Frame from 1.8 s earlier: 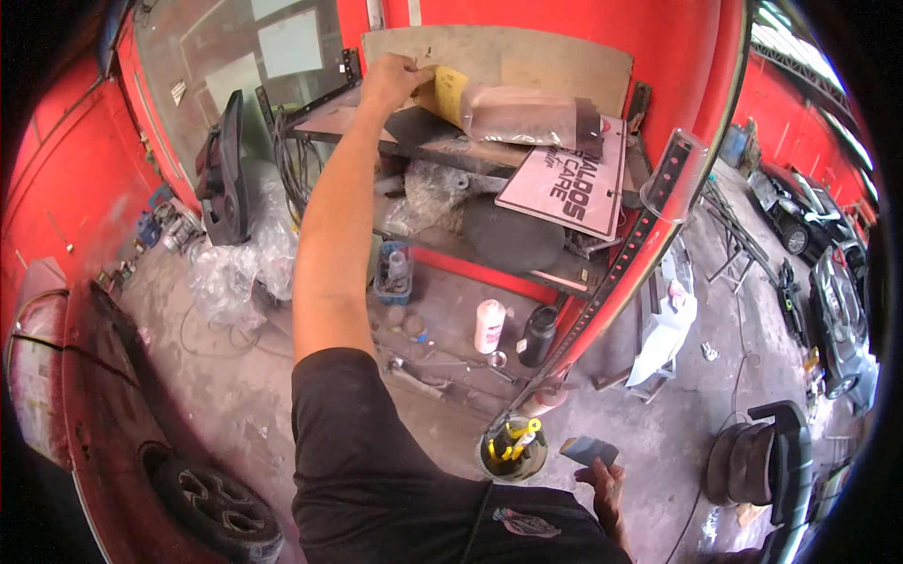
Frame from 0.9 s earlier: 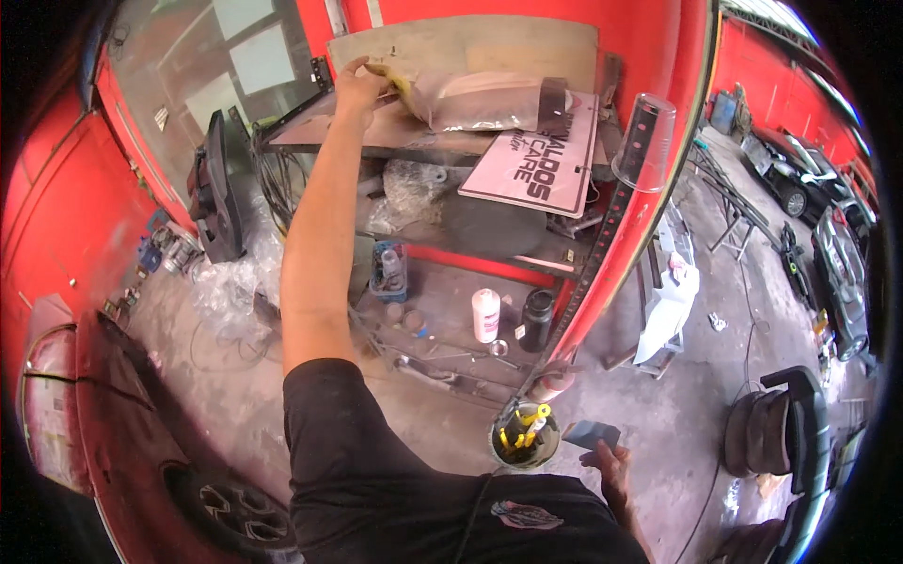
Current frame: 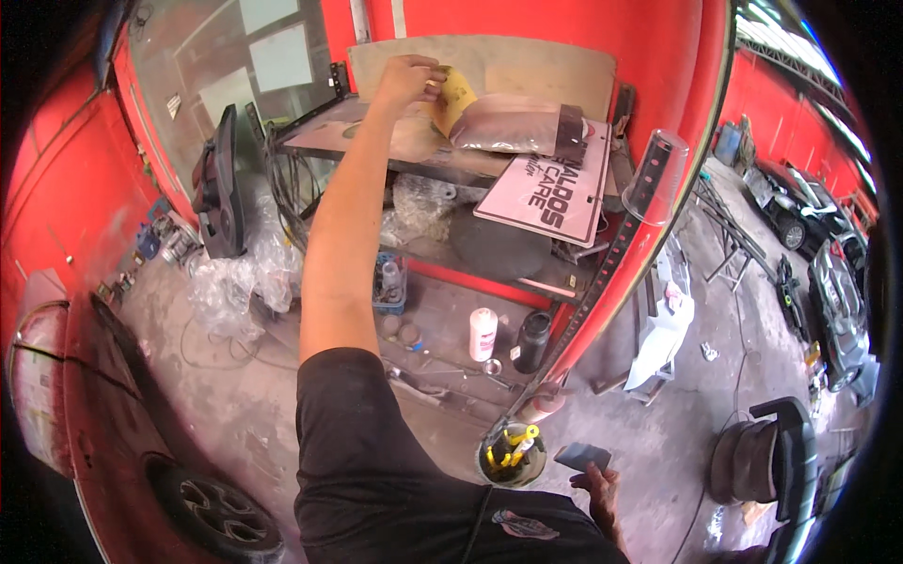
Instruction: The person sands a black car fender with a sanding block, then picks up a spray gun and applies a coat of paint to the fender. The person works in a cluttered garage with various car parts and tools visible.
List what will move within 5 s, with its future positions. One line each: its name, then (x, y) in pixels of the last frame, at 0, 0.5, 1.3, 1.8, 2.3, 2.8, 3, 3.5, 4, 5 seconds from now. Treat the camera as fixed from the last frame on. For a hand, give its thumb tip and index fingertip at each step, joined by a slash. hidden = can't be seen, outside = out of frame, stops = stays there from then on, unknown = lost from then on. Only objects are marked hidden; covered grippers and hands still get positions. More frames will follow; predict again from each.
small folded gray sandpaper with yellow backing: (583, 457) (585, 459) (579, 462) (584, 468) (583, 474) (651, 461) (686, 473) (722, 531) (764, 516) (794, 526)
large dark sandpaper sheet with yellow backing: (453, 102) (429, 114) (391, 130) (391, 130) (391, 130) hidden hidden hidden hidden hidden
dusty plastic sandpaper packet: (518, 127) (518, 127) (520, 129) (526, 132) (512, 91) hidden hidden hidden hidden hidden
left hand: (426, 71)/(436, 64) (416, 79)/(400, 82) (490, 137)/(510, 105) (484, 155)/(516, 121) (471, 84)/(473, 75) (506, 167)/(511, 155) (653, 474)/(667, 439) (709, 529)/(714, 528) (759, 511)/(759, 512) (796, 516)/(796, 515)
right hand: (593, 463)/(580, 466) (591, 466)/(580, 464) (588, 468)/(577, 469) (594, 474)/(583, 474) (593, 481)/(581, 483) (655, 473)/(643, 468) (686, 484)/(672, 480) (716, 548)/(713, 537) (765, 523)/(762, 519) unknown

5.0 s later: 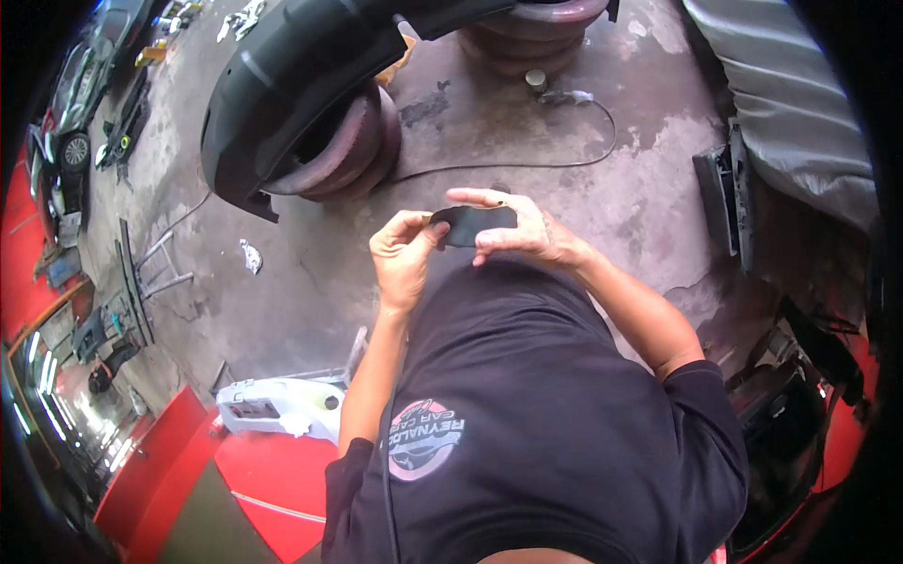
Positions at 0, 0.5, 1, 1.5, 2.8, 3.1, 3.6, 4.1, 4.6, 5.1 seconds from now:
small folded gray sandpaper with yellow backing: (473, 226) (419, 54) (400, 10) outside outside stops
left hand: (440, 224)/(434, 221) (397, 60)/(399, 69) (388, 64)/(397, 67) (378, 102)/(366, 119) (392, 73)/(394, 80) (393, 74)/(395, 81) outside outside outside (408, 25)/(408, 35)
right hand: (477, 237)/(455, 207) (425, 45)/(416, 55) (421, 4)/(415, 10) outside outside stops

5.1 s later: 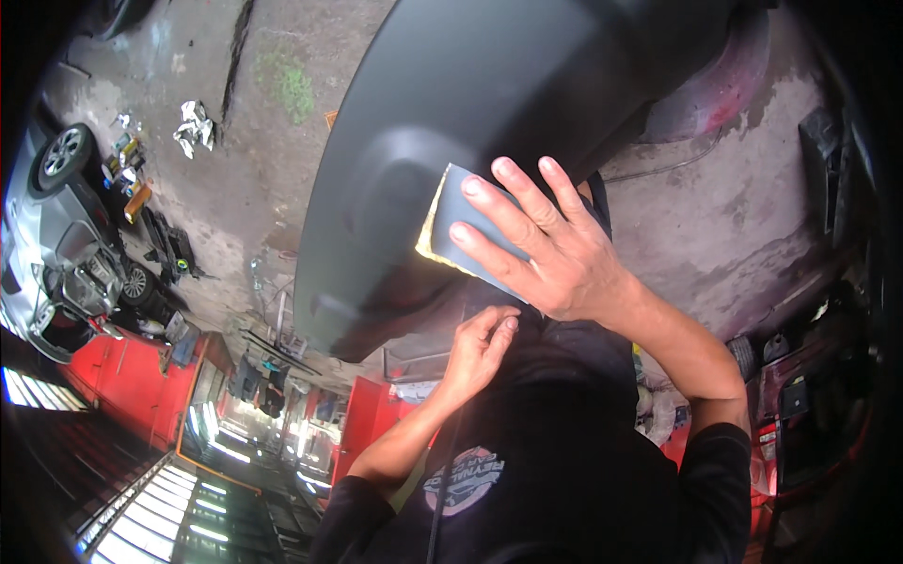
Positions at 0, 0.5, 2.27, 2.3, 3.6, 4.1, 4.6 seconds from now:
small folded gray sandpaper with yellow backing: (473, 230) (454, 221) (515, 261) (518, 263) (444, 223) (458, 234) (467, 232)
right hand: (497, 263)/(464, 226) (489, 256)/(451, 216) (530, 282)/(505, 246) (536, 286)/(513, 251) (484, 260)/(453, 218) (498, 265)/(469, 220) (503, 258)/(479, 217)

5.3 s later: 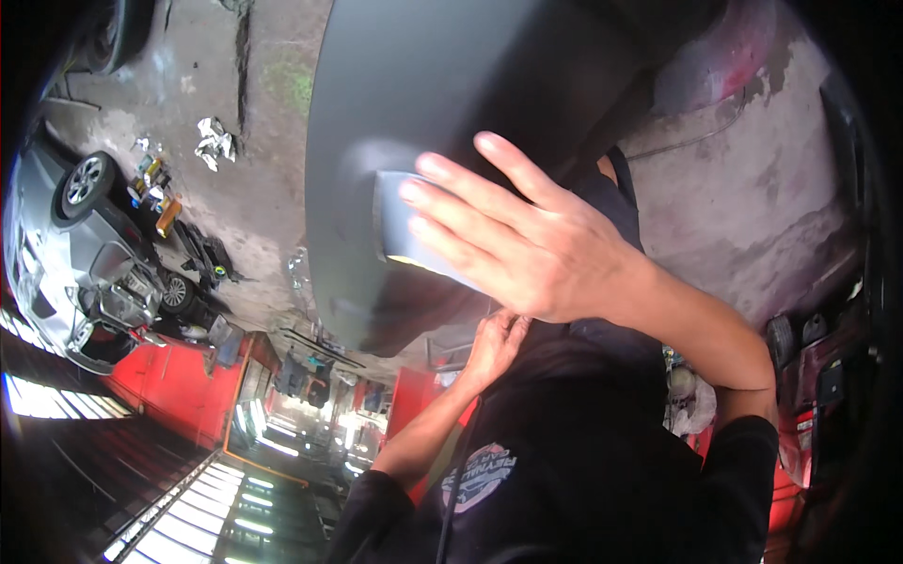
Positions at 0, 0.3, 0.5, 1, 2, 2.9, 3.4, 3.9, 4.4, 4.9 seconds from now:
small folded gray sandpaper with yellow backing: (429, 228) (468, 263) (424, 226) (425, 224) (600, 258) (611, 265) (612, 258) (608, 250) (559, 236) (509, 221)
left hand: (528, 316)/(525, 311) (522, 314)/(523, 307) (521, 318)/(520, 314) (523, 320)/(525, 316) (497, 252)/(470, 185) (511, 271)/(490, 223) (546, 276)/(546, 225) (544, 283)/(549, 239) (544, 297)/(551, 258) (549, 321)/(556, 297)
right hand: (475, 261)/(443, 226) (501, 285)/(476, 252) (476, 262)/(444, 225) (475, 254)/(444, 215) (626, 284)/(608, 247) (632, 295)/(613, 254) (627, 277)/(619, 238) (619, 269)/(620, 234) (577, 261)/(564, 223) (533, 245)/(504, 215)

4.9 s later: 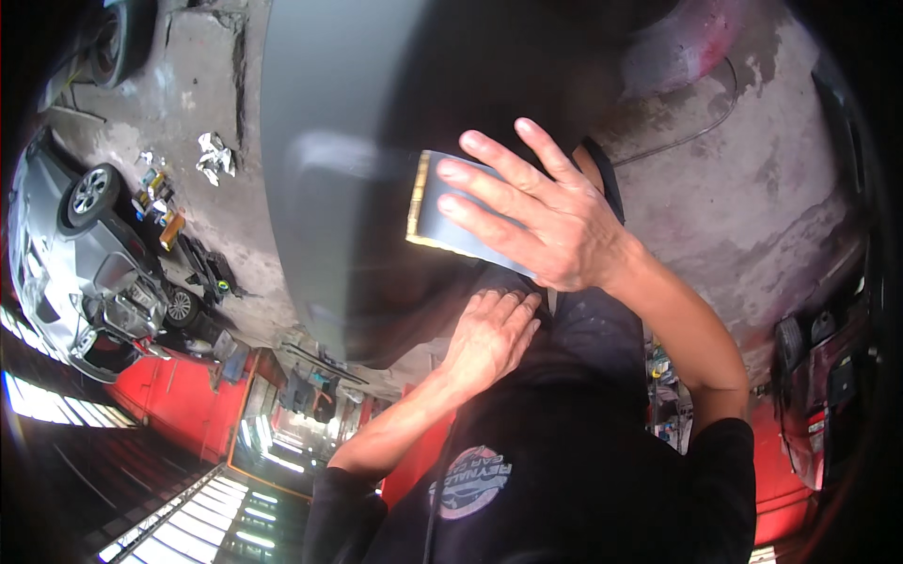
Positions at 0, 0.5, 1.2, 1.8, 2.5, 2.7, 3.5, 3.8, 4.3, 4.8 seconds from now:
small folded gray sandpaper with yellow backing: (463, 210) (443, 204) (499, 264) (441, 175) (454, 163) (507, 175) (425, 148) (499, 169) (503, 170) (514, 171)
left hand: (530, 325)/(536, 298) (536, 326)/(539, 300) (484, 303)/(477, 265) (534, 317)/(539, 301) stops
right hand: (492, 235)/(455, 203) (478, 234)/(442, 204) (501, 303)/(483, 262) (448, 194)/(410, 165) (464, 179)/(423, 151) (504, 193)/(472, 160) (448, 177)/(414, 149) (494, 186)/(467, 158) (498, 192)/(468, 159) (512, 198)/(487, 162)

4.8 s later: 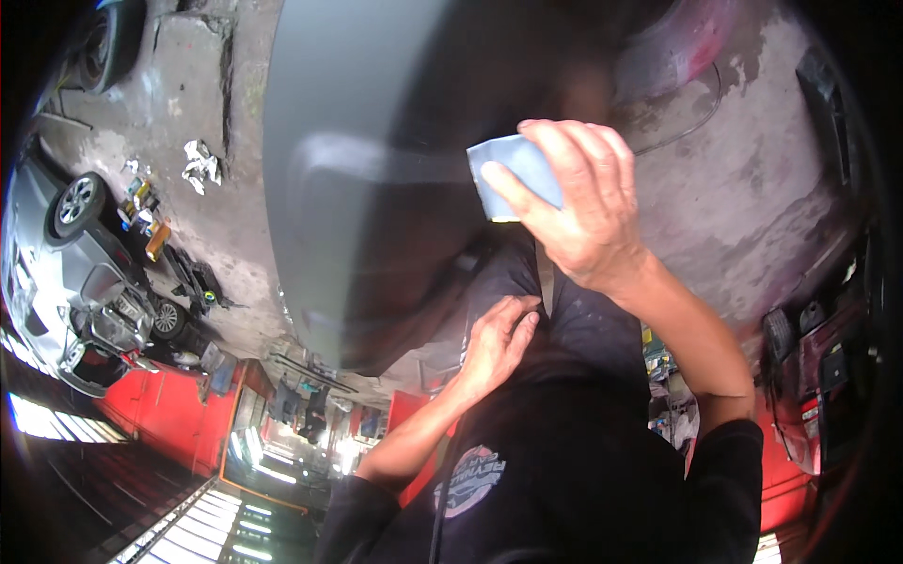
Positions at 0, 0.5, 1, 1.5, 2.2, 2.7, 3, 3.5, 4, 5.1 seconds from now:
small folded gray sandpaper with yellow backing: (518, 175) (486, 201) (426, 200) (437, 206) (430, 210) (428, 216) (373, 193) (371, 198) (456, 223) (468, 160)
right hand: (515, 202)/(493, 167) (487, 227)/(465, 185) (442, 228)/(417, 196) (458, 239)/(433, 196) (439, 246)/(418, 198) (443, 255)/(415, 206) (403, 242)/(371, 194) (394, 244)/(361, 196) (464, 257)/(440, 212) (476, 208)/(455, 160)

